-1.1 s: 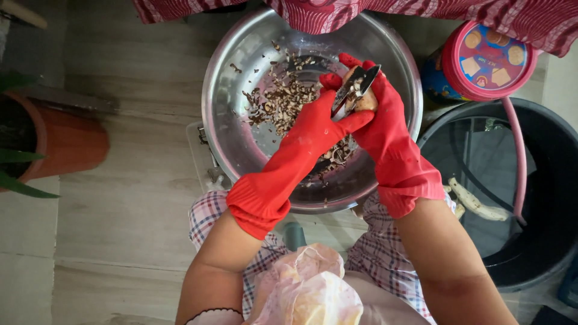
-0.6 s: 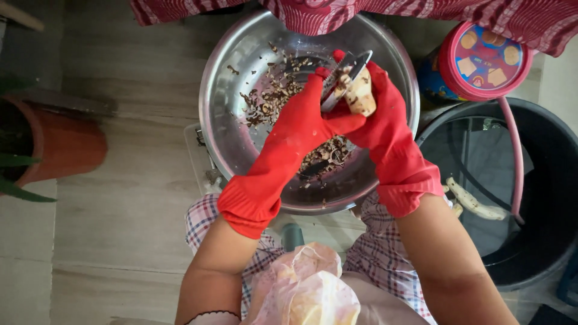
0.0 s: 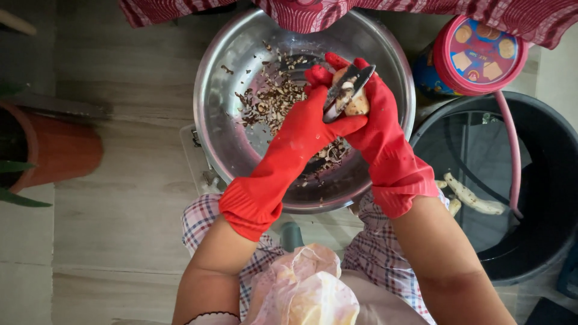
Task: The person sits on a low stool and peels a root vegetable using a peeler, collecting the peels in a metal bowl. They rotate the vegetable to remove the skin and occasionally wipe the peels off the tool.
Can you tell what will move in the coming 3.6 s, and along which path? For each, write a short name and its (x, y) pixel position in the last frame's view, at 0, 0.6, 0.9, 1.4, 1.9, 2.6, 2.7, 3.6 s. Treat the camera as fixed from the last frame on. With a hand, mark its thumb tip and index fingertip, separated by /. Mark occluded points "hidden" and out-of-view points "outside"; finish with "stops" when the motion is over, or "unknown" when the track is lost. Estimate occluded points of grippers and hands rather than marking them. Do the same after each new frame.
metal vegetable peeler: (348, 90) (341, 76) (347, 88) (298, 60) (324, 72) (335, 81) (335, 83) (332, 79)
partly peeled root vegetable: (355, 97) (356, 92) (358, 96) (346, 78) (334, 95) (340, 93) (339, 93) (331, 89)
left hand: (361, 120)/(336, 103) (358, 119)/(331, 89) (357, 119)/(342, 100) (291, 79)/(277, 90) (337, 112)/(308, 87) (342, 106)/(321, 78) (342, 104)/(323, 78) (340, 105)/(317, 73)
right hand: (363, 66)/(329, 60) (367, 61)/(333, 53) (365, 63)/(327, 56) (321, 92)/(326, 54) (314, 114)/(314, 86) (313, 112)/(322, 92) (312, 111)/(321, 90) (310, 106)/(318, 80)

